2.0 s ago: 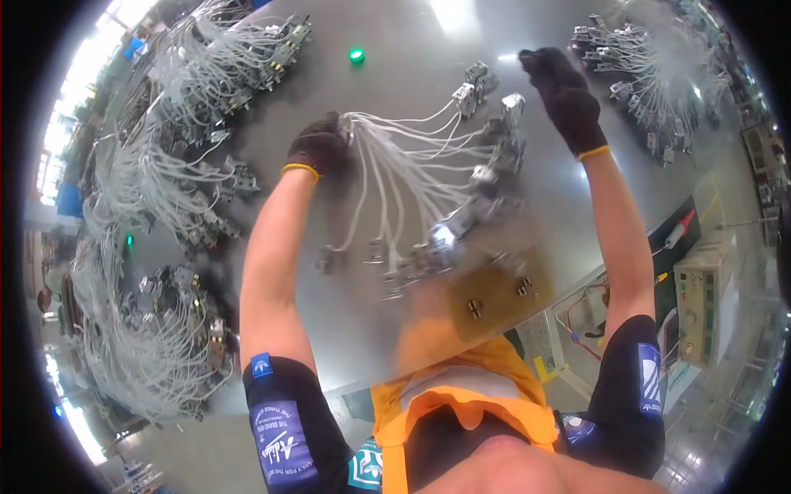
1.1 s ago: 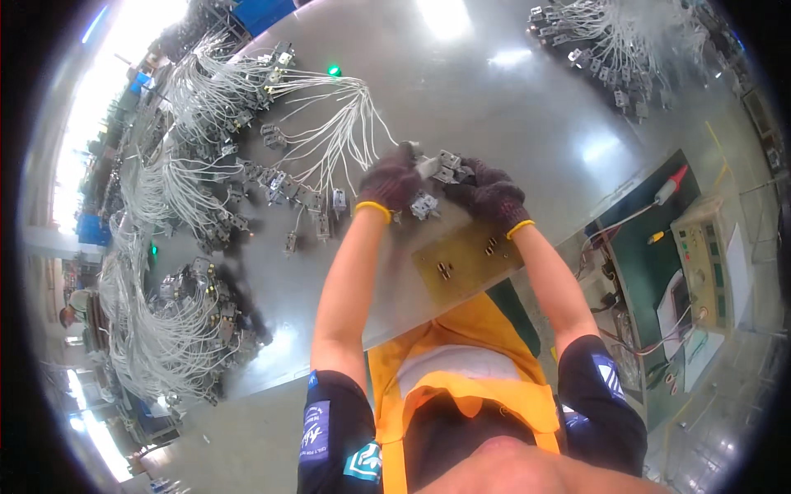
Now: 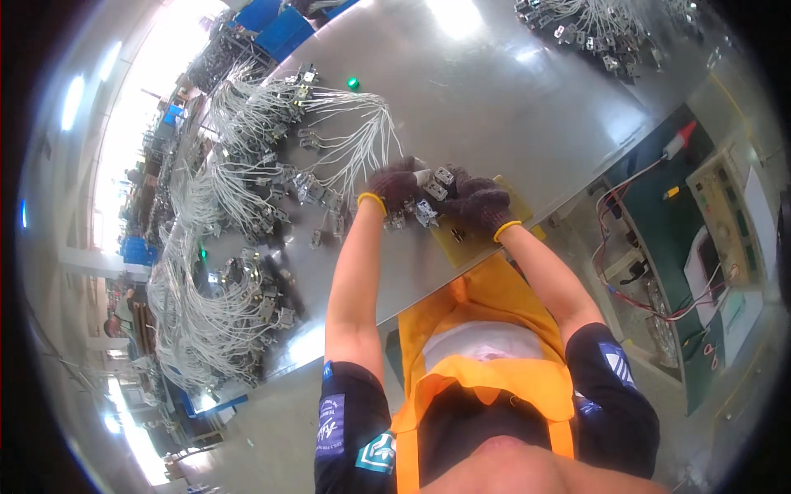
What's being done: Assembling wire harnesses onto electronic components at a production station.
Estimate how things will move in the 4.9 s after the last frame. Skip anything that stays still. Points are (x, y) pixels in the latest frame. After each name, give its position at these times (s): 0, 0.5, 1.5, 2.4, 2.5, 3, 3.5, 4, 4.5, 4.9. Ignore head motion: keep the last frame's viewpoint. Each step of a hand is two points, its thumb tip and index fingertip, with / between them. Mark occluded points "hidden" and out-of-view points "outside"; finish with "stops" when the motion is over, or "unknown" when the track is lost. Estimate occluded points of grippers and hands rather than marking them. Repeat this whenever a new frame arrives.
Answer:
tied bundle of white wires with metal components: (361, 146) (363, 145) (361, 151) (369, 180) (375, 182) (371, 180) (376, 178) (378, 181) (380, 172) (373, 177)
small metal adjusting tool: hidden hidden hidden hidden hidden (514, 256) (498, 258) hidden hidden hidden
left hand: (429, 174)/(421, 170) (420, 169)/(414, 165) (440, 183)/(416, 158) (452, 263)/(438, 231) (453, 263)/(441, 230) (444, 245)/(432, 217) (455, 248)/(441, 216) (457, 247)/(450, 219) (452, 243)/(448, 213) (463, 235)/(446, 216)
right hand: (436, 201)/(452, 172) (442, 203)/(448, 173) (433, 199)/(439, 182) (460, 254)/(453, 246) (457, 259)/(450, 250) (522, 250)/(513, 238) (502, 262)/(496, 254) (478, 264)/(475, 244) (467, 259)/(463, 243) (474, 259)/(467, 245)

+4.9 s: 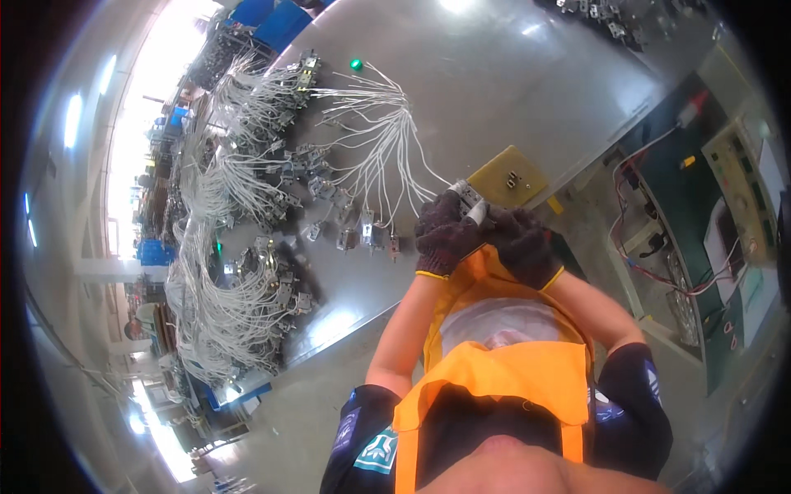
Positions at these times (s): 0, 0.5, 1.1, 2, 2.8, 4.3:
tied bundle of white wires with metal components: (383, 154) (385, 153) (389, 151) (386, 153) (398, 149) (398, 138)
left hand: (478, 208)/(460, 191) (475, 222)/(461, 200) (477, 216)/(461, 186) (471, 223)/(447, 197) (480, 209)/(471, 190) (469, 205)/(463, 177)
right hand: (490, 232)/(482, 217) (498, 241)/(486, 229) (507, 226)/(499, 217) (500, 220)/(491, 214) (491, 235)/(486, 222) (492, 231)/(484, 230)

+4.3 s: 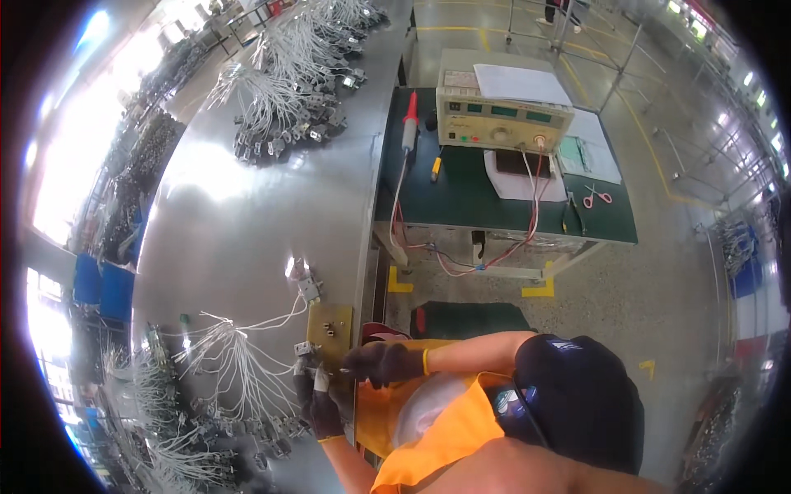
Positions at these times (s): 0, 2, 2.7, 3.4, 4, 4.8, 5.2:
left hand: (322, 369)/(303, 354) (349, 386)/(324, 371) (337, 374)/(310, 364) (330, 358)/(314, 353) (332, 356)/(316, 350) (304, 385)/(282, 374) (319, 388)/(284, 374)
right hand: (353, 370)/(351, 372) (309, 326)/(301, 319) (361, 351)/(355, 352) (347, 374)/(341, 373) (357, 373)/(343, 376) (311, 353)/(306, 352) (309, 370)/(303, 366)

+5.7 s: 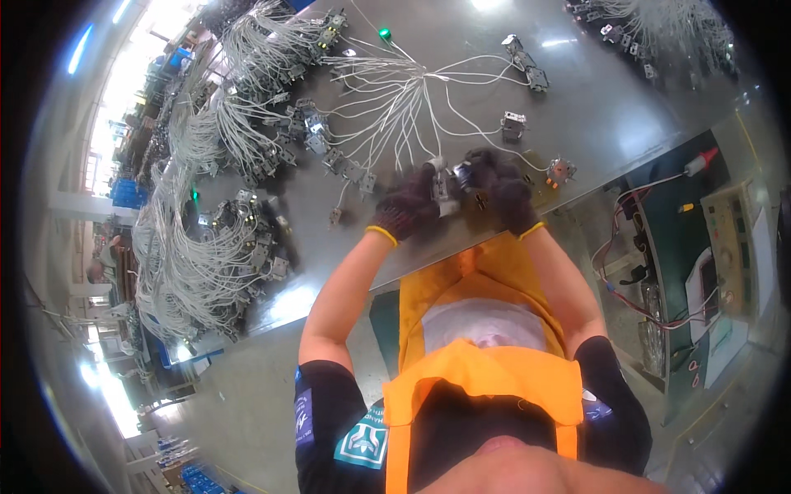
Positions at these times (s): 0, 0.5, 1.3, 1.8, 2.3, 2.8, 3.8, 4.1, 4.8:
tied bundle of white wires with metal components: (410, 111) (404, 119) (424, 115) (422, 121) (415, 116) (412, 118) (399, 127) (406, 113) (410, 120)
left hand: (455, 205)/(439, 164) (438, 224)/(429, 201) (471, 210)/(468, 180) (467, 224)/(462, 190) (475, 212)/(462, 179) (488, 206)/(471, 183) (448, 227)/(445, 199) (456, 212)/(444, 185) (489, 207)/(479, 181)
right hand: (479, 165)/(474, 155) (466, 174)/(464, 169) (428, 259)/(423, 251) (498, 266)/(488, 265) (515, 236)/(508, 229) (489, 232)/(485, 222) (478, 204)/(470, 183) (521, 167)/(510, 162) (495, 228)/(490, 215)

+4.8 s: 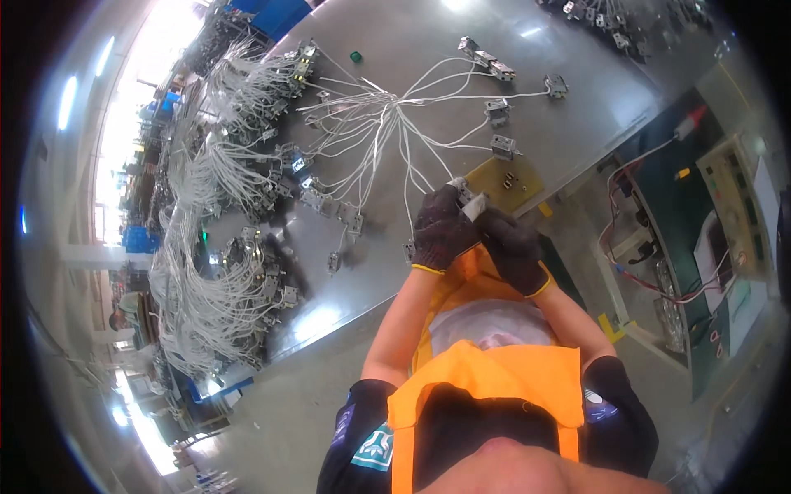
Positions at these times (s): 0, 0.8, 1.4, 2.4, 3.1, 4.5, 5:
small metal adjusting tool: hidden hidden (497, 225) hidden (510, 221) (487, 245) (472, 235)
left hand: (480, 210)/(467, 185) (467, 234)/(453, 201) (479, 219)/(461, 185) (483, 205)/(465, 184) (476, 210)/(455, 184) (316, 225)/(300, 210) (396, 275)/(379, 256)
right hand: (486, 230)/(480, 218) (488, 254)/(480, 239) (505, 230)/(497, 220) (493, 232)/(490, 224) (516, 230)/(511, 217) (500, 242)/(487, 241) (483, 240)/(474, 230)

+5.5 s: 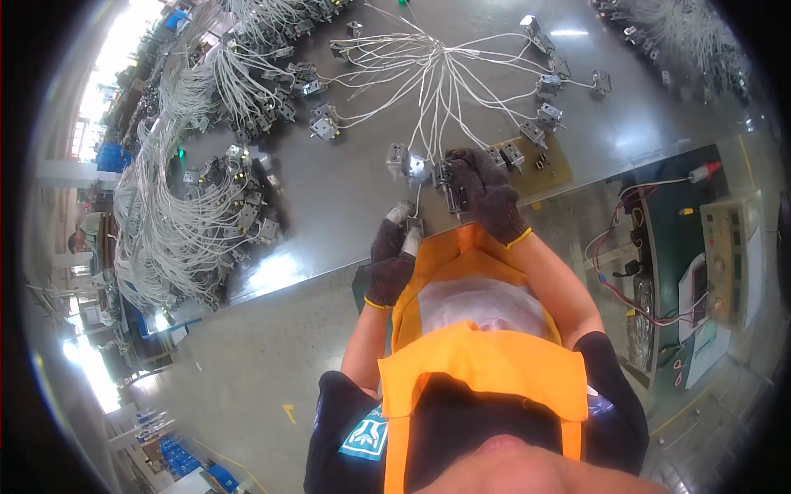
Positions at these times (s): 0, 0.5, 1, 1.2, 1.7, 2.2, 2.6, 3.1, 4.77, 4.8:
tied bundle of white wires with metal components: (435, 89) (435, 88) (452, 78) (443, 86) (450, 75) (442, 76) (447, 70) (448, 61) (456, 58) (454, 57)
left hand: (415, 231)/(407, 210) (443, 233)/(433, 207) (465, 213)/(470, 183) (454, 223)/(456, 200) (453, 206)/(457, 179) (444, 206)/(437, 172) (472, 179)/(467, 152) (488, 184)/(486, 154) (508, 180)/(500, 149) (509, 178)/(499, 148)
right hand: (455, 166)/(450, 162) (460, 179)/(455, 172) (480, 180)/(477, 161) (405, 274)/(406, 262) (359, 306)/(362, 301) (478, 230)/(474, 220) (559, 133)/(549, 132) (519, 211)/(514, 198) (509, 204)/(505, 193) (507, 202)/(504, 191)

